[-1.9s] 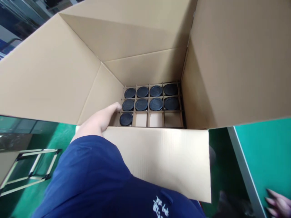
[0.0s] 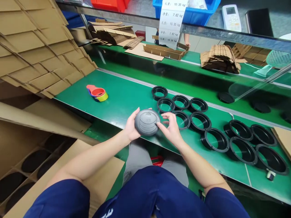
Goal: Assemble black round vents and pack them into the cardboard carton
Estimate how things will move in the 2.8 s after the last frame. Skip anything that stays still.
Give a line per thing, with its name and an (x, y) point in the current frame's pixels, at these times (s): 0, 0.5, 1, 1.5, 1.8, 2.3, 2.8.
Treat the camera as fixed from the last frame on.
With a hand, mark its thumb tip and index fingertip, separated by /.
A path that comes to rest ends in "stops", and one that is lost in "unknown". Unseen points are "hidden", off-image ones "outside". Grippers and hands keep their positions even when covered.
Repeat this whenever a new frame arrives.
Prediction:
black round louvered vent cover: (147, 122) (154, 128) (160, 125) (165, 130) (177, 119) (164, 126) (162, 135)
black flanged vent ring: (181, 121) (181, 121) (181, 121) (181, 121) (181, 121) (181, 121) (167, 138)
left hand: (140, 109)/(152, 109) (149, 113)/(159, 117) (153, 113)/(162, 117) (162, 118)/(171, 122) (158, 119)/(165, 125) (142, 126)/(146, 129) (158, 143)/(154, 122)
right hand: (156, 123)/(159, 118) (162, 123)/(154, 124) (167, 130)/(161, 118) (160, 147)/(160, 123) (171, 127)/(176, 113) (159, 131)/(162, 114) (166, 133)/(171, 122)

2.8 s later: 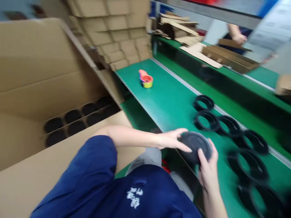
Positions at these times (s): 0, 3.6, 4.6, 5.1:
black round louvered vent cover: hidden (273, 111) (192, 132) (196, 132)
left hand: (191, 154)/(189, 129) (200, 114)/(219, 114) (197, 117)/(204, 128) (200, 117)/(208, 127)
right hand: (199, 148)/(207, 139) (284, 115)/(283, 118) (209, 137)/(200, 130) (219, 144)/(210, 129)

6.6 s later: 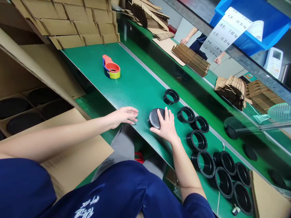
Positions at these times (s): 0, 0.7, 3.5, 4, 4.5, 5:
black round louvered vent cover: (231, 132) (231, 132) (231, 132) (231, 132) (228, 110) (171, 120)
left hand: (140, 117)/(138, 113) (156, 118)/(151, 116) unknown
right hand: (151, 127)/(159, 110) (163, 119)/(163, 116) (142, 121)/(144, 111) unknown

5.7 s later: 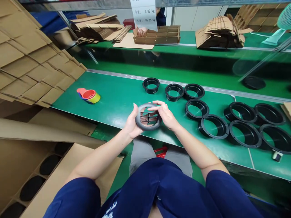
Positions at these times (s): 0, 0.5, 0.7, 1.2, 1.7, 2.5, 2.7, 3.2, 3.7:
black round louvered vent cover: (148, 117) (153, 111) (153, 109) (160, 107) (158, 109) (145, 114) (145, 114) (110, 144) (39, 171)
black flanged vent ring: (151, 85) (151, 85) (151, 85) (151, 85) (147, 110) (144, 118) (144, 118) (113, 148) (42, 172)
left hand: (135, 103)/(150, 105) (141, 98)/(155, 103) (141, 97)/(155, 101) unknown
right hand: (159, 108)/(148, 111) (167, 106)/(156, 103) (158, 113)/(153, 106) (155, 118)/(162, 97) (154, 120)/(157, 100) (140, 113)/(141, 97) (148, 109)/(152, 101) (117, 141)/(118, 127) (127, 129)/(130, 119)

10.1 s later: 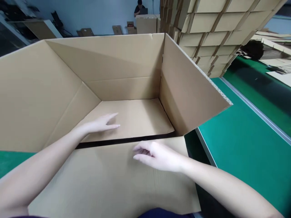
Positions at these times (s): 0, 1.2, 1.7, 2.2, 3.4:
flat cardboard sheet: (130, 120) (126, 126) (129, 125) (129, 123) (134, 125)
left hand: (118, 127)/(116, 115) (99, 149)/(108, 127) (104, 149)/(111, 128) (106, 147)/(110, 128) (119, 155)/(129, 139)
right hand: (135, 158)/(134, 156) (153, 144)/(136, 144) (154, 145)/(142, 130) (152, 141)/(150, 121) (166, 141)/(150, 132)

